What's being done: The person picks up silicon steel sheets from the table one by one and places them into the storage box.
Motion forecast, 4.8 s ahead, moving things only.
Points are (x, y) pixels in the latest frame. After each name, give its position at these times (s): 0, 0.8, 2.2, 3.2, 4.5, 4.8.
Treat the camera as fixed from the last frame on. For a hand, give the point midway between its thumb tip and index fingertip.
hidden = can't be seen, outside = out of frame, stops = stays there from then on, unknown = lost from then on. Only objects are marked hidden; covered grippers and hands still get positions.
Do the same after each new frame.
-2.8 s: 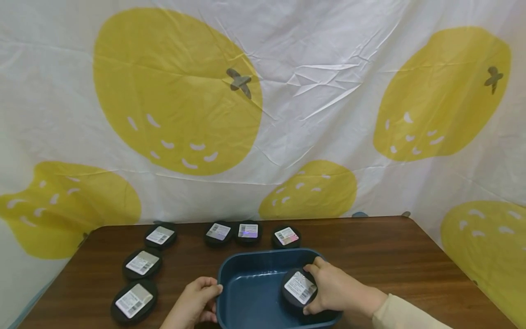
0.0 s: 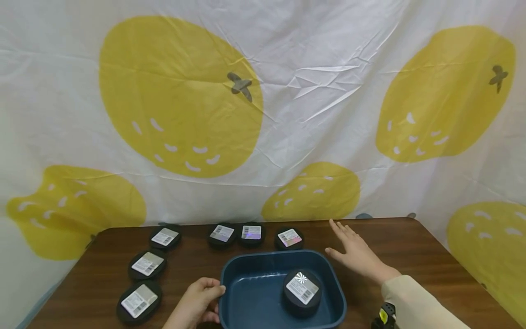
black round disc with label: (289, 239) (289, 239) (289, 239) (290, 239) (300, 239) (304, 240)
right hand: (319, 229) (314, 234) (296, 236) (289, 235) (295, 233) (299, 233)

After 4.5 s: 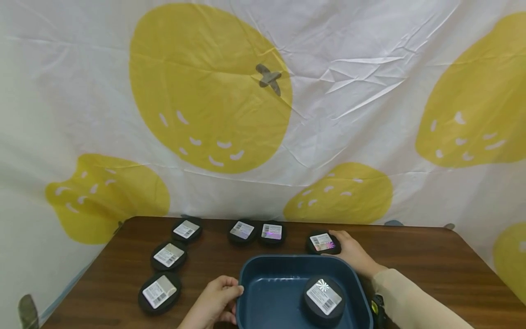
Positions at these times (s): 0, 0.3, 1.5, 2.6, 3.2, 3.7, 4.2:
black round disc with label: (323, 243) (327, 244) (343, 241) (347, 243) (343, 254) (337, 266) (331, 278)
right hand: (317, 236) (321, 237) (335, 235) (340, 237) (336, 248) (331, 259) (328, 270)

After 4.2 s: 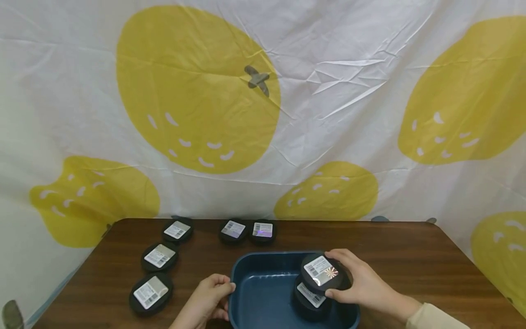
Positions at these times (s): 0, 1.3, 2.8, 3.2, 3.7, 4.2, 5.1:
black round disc with label: (321, 272) (317, 284) stops
right hand: (317, 265) (310, 276) (313, 272) (328, 264) (335, 270) (337, 276) (336, 276)

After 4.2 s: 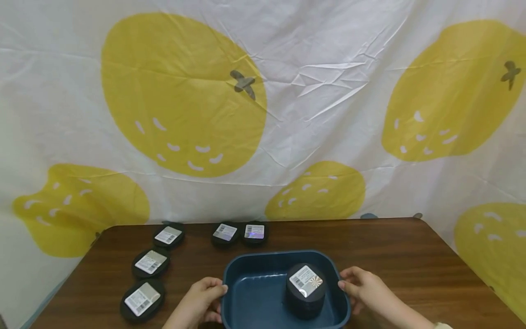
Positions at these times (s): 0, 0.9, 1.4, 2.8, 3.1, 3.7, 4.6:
left hand: (226, 279) (226, 279) (223, 276) (204, 262) (191, 264) (151, 263) (143, 277)

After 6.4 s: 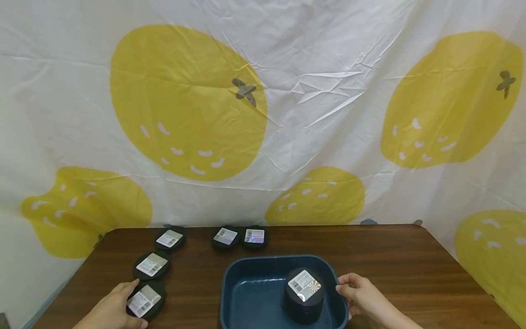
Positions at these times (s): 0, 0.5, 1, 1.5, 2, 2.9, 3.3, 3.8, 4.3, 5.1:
black round disc with label: (145, 301) (145, 300) (146, 299) (159, 289) (187, 280) (231, 280) (249, 286) (260, 295) (262, 300) (263, 303)
left hand: (148, 291) (150, 289) (153, 287) (166, 279) (192, 270) (232, 270) (247, 276) (257, 285) (259, 291) (257, 295)

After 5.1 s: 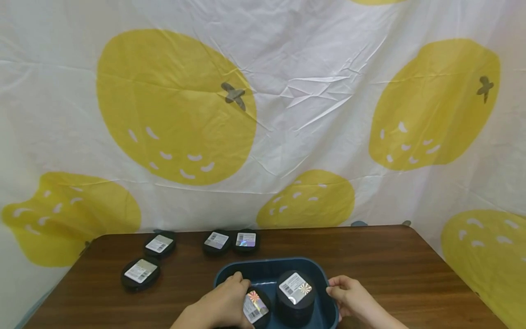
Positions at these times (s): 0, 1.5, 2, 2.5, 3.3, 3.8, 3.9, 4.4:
left hand: (249, 299) (245, 298) (250, 285) (237, 278) unknown

